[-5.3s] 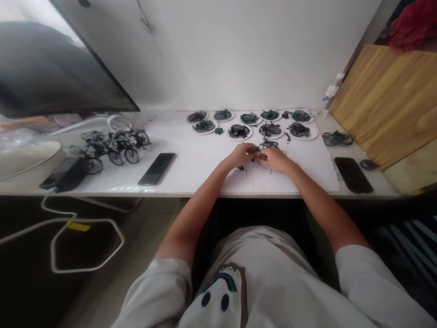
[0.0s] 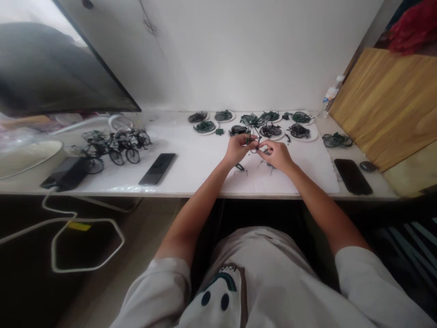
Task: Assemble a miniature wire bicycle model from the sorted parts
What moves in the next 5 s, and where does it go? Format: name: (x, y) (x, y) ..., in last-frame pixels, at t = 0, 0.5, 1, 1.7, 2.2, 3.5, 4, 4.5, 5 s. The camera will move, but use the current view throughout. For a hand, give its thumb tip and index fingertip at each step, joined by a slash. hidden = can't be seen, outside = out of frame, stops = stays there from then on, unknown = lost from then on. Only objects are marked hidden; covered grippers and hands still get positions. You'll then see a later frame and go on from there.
right hand: (257, 151)/(259, 148) (259, 148)/(261, 148) (258, 148)/(261, 149) (257, 148)/(261, 149) (258, 149)/(261, 149) (262, 141)/(259, 140) (263, 140)/(259, 142) (260, 143)/(263, 143) (259, 144)/(263, 146)

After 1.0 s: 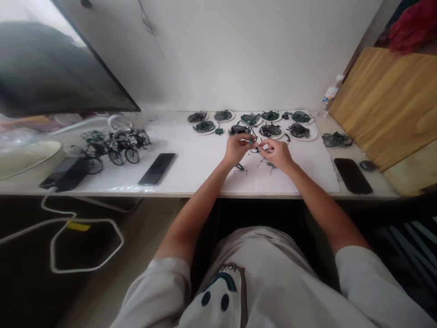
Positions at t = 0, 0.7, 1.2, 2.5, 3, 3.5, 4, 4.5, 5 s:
right hand: (258, 148)/(261, 148) (257, 148)/(261, 149) (258, 149)/(261, 149) (262, 140)/(259, 140) (263, 140)/(259, 141) (260, 143)/(262, 142) stops

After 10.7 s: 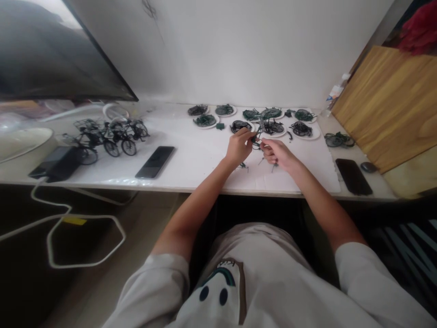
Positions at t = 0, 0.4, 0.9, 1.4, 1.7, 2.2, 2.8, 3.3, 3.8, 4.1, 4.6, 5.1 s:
small thin screwdriver: (263, 144) (263, 144) (266, 144) (274, 136) (271, 141) stops
left hand: (248, 138)/(258, 136) (248, 139)/(257, 137) (255, 137)/(257, 133) (262, 137)/(255, 135) (262, 140)/(257, 139) (261, 138)/(260, 138) (259, 135)/(258, 136) (259, 136)/(258, 137) (261, 138)/(258, 136) stops
right hand: (260, 137)/(264, 147) (259, 141)/(261, 150) (263, 133)/(264, 146) (267, 134)/(267, 134) (263, 139)/(262, 136) (263, 140)/(262, 138) (261, 142)/(262, 143) (261, 144)/(262, 144) (261, 143)/(263, 144) (261, 142)/(263, 144) (264, 138)/(267, 140) (264, 139)/(264, 140)

